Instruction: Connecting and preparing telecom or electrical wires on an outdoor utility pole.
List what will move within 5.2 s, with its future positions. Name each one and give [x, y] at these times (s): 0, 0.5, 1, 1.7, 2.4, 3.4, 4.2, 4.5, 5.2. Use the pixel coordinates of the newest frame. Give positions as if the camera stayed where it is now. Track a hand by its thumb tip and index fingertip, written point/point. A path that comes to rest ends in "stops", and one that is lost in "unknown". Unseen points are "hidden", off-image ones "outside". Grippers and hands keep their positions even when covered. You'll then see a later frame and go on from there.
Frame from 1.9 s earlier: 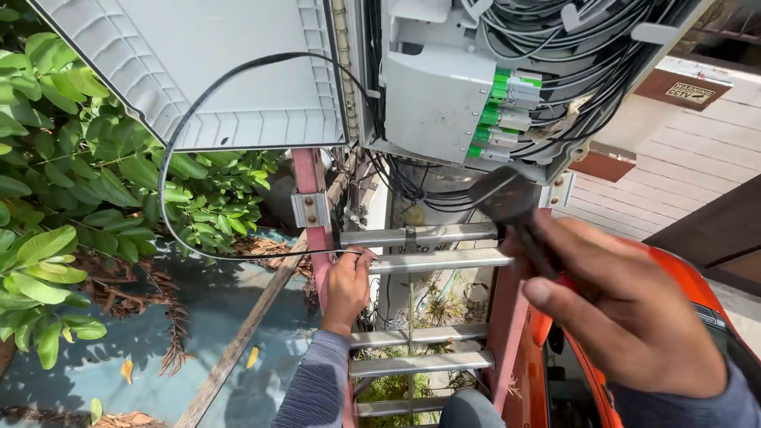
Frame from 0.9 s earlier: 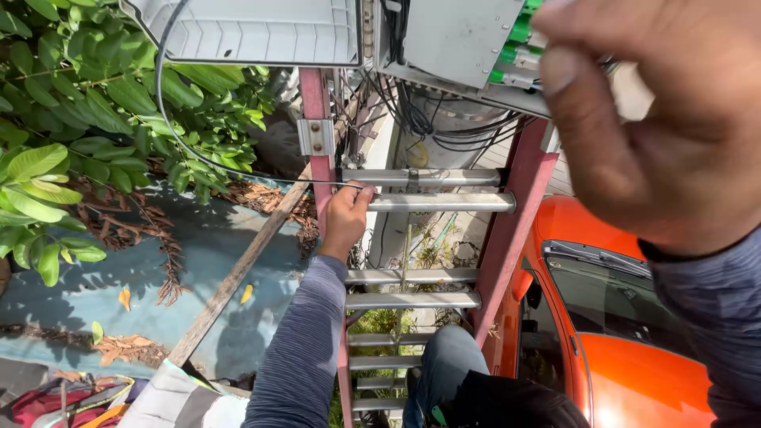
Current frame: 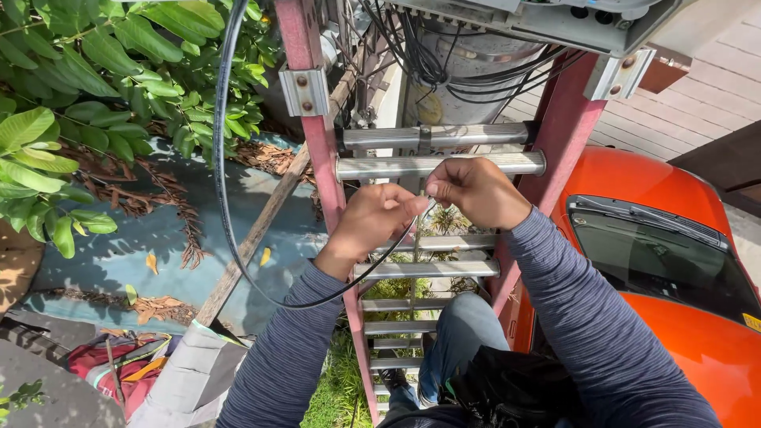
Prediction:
black fiber drop cable: [226, 226] [214, 203] [200, 199] [194, 217] [218, 208] [275, 219] [512, 212] [465, 208] [528, 176]
left hand: [411, 189]/[414, 197] [434, 203]/[436, 207] [432, 208]/[435, 211] [436, 197]/[439, 201] [442, 208]/[444, 203] [443, 212]/[438, 203] [416, 207]/[420, 211] [402, 215]/[404, 220] [445, 265]/[437, 252]
right hand: [429, 185]/[433, 191] [454, 185]/[447, 189] [450, 193]/[443, 195] [450, 178]/[444, 182] [459, 195]/[454, 193] [448, 201]/[447, 203] [460, 241]/[462, 244] [456, 258]/[451, 241] [444, 268]/[450, 261]

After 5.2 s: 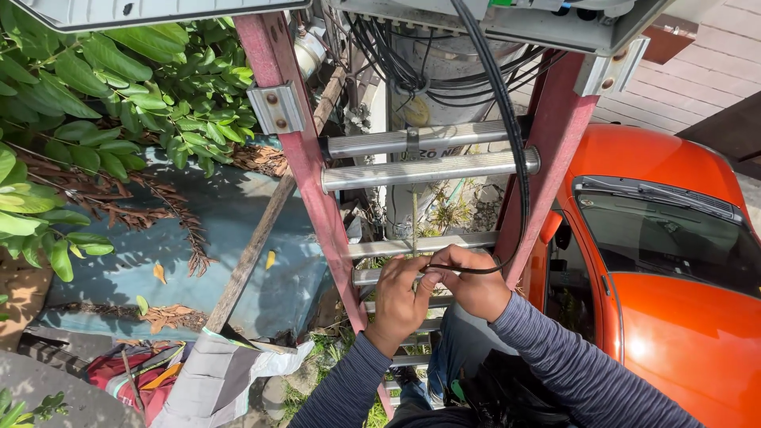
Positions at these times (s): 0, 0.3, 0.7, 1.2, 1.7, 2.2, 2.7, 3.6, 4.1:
black fiber drop cable: [521, 172] [499, 185] [441, 192] [453, 183] [416, 179] [351, 180] [379, 181] [405, 171] [394, 172]
left hand: [434, 272]/[425, 258] [433, 282]/[425, 272] [405, 260]/[407, 255] [392, 240]/[391, 245] [419, 273]/[410, 255] [413, 258]/[416, 255] [420, 271]/[418, 272] [400, 249]/[402, 247] [412, 248]/[407, 229]
right hand: [434, 273]/[440, 266] [433, 287]/[437, 279] [444, 308]/[447, 314] [505, 344]/[509, 337] [410, 240]/[415, 238] [415, 266]/[429, 264] [431, 283]/[442, 290] [508, 336]/[507, 301] [409, 232]/[414, 232]

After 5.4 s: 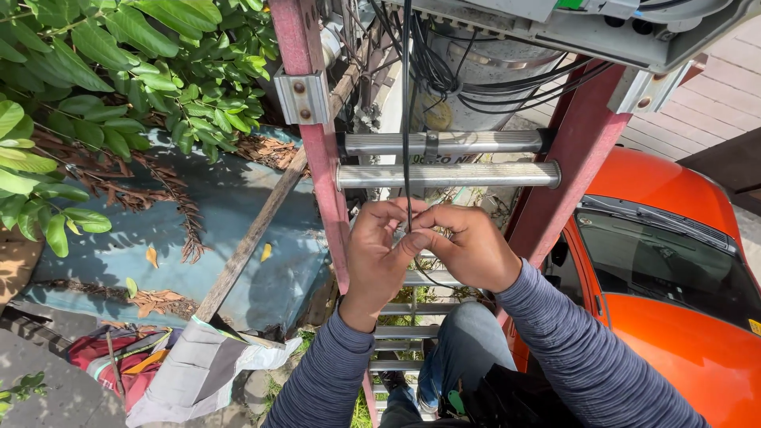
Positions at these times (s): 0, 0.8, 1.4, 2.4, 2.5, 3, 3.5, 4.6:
black fiber drop cable: [407, 178] [442, 176] [317, 213] [406, 187] [413, 187] [406, 196] [326, 191] [411, 173]
thin black support wire strand: hidden hidden [487, 234] [438, 135] [438, 132] [446, 113] [479, 220] [425, 248]
left hand: [427, 232]/[422, 216] [435, 226]/[434, 232] [274, 253]/[287, 259] [412, 79]/[417, 79] [419, 80]/[427, 79] [411, 88]/[418, 92] [332, 35]/[346, 52] [429, 32]/[405, 13]
right hand: [417, 237]/[415, 229] [452, 206]/[457, 202] [511, 121]/[513, 124] [437, 148]/[436, 136] [439, 146]/[437, 141] [450, 124]/[440, 118] [478, 107]/[466, 105] [431, 155]/[428, 102]

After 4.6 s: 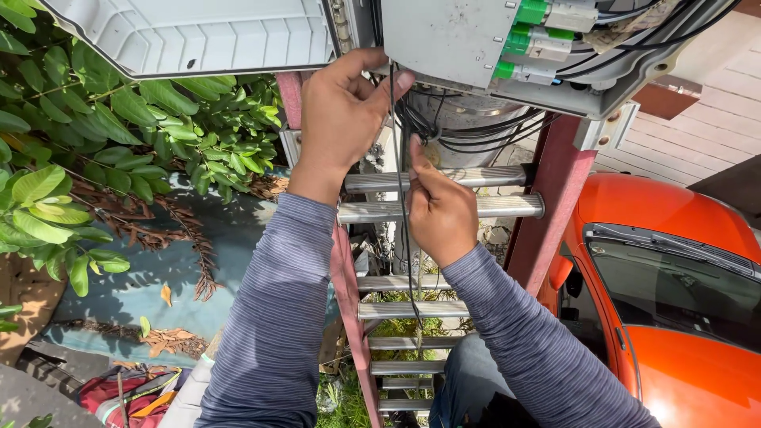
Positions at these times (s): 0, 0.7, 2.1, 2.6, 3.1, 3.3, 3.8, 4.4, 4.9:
red-handled cutting pliers: hidden hidden hidden hidden hidden outside outside [495, 212] [431, 177]
black fiber drop cable: [402, 196] [389, 189] [391, 182] [382, 183] [379, 187] [365, 184] [378, 185] [380, 191] [398, 183]
thin black support wire strand: [420, 264] [403, 257] [410, 229] stops
left hand: [410, 80]/[390, 65] [391, 82]/[381, 50] [403, 83]/[380, 57] [396, 81]/[376, 59] [392, 80]/[368, 57] [390, 91]/[367, 63] [395, 97]/[368, 69] [365, 81]/[364, 61] [387, 96]/[361, 62]
right hand: [421, 180]/[414, 136] [379, 160]/[364, 178] unknown

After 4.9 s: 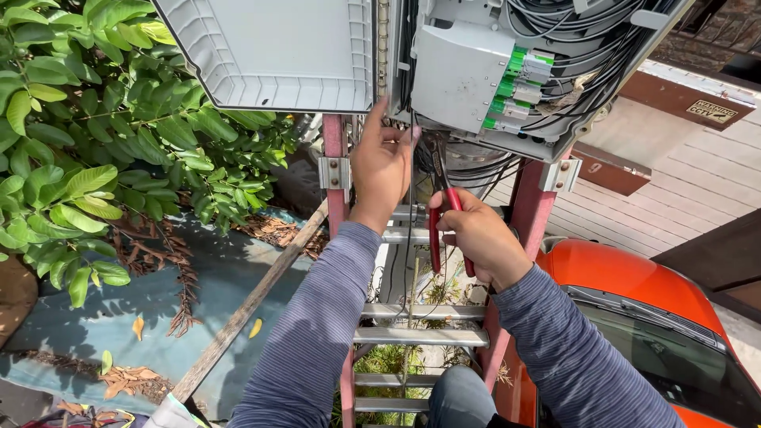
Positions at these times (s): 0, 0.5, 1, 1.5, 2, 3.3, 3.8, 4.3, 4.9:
red-handled cutting pliers: [447, 194] [437, 185] [395, 172] [381, 169] [387, 171] [393, 178] [472, 239] [477, 281] [477, 276]
black fiber drop cable: [410, 208] [368, 202] [349, 203] [341, 198] [347, 199] [367, 211] [417, 215] [417, 215] [401, 220]
thin black support wire strand: [447, 279] [395, 248] [383, 265] [375, 260] [376, 263] [385, 273] [323, 266] [357, 308] hidden
left hand: [418, 133]/[400, 108] [395, 136]/[397, 142] [379, 137]/[382, 142] [368, 134]/[366, 138] [374, 137]/[374, 141] [382, 142]/[375, 144] [273, 224]/[270, 225] [355, 319]/[353, 318] [410, 308]/[411, 281]
right hand: [440, 221]/[433, 208] [433, 210]/[424, 199] [383, 189]/[382, 181] [369, 188]/[370, 178] [376, 192]/[376, 182] [380, 199]/[377, 197] [471, 258]/[473, 253] [479, 292]/[476, 281] [480, 291]/[477, 284]

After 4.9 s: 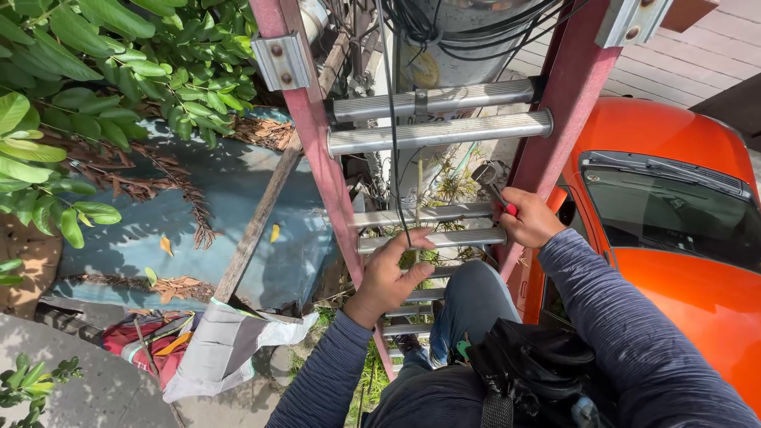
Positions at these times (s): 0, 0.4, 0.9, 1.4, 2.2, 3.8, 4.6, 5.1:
red-handled cutting pliers: [501, 197] [501, 191] [501, 192] [495, 190] [504, 190] [597, 383] hidden hidden
black fiber drop cable: [394, 143] [250, 155] [225, 161] [143, 219] [263, 143] [317, 140] [362, 84] [365, 92]
left hand: [417, 257]/[417, 220] [371, 214]/[375, 212] [341, 183]/[349, 197] [229, 278]/[256, 253] [350, 184]/[362, 182] [364, 161]/[343, 125] [360, 173]/[334, 136] [361, 176]/[335, 134]
right hand: [504, 215]/[502, 207] [502, 214]/[499, 206] [503, 212]/[499, 204] [495, 213]/[494, 205] [506, 211]/[505, 207] [642, 418]/[587, 363] unknown

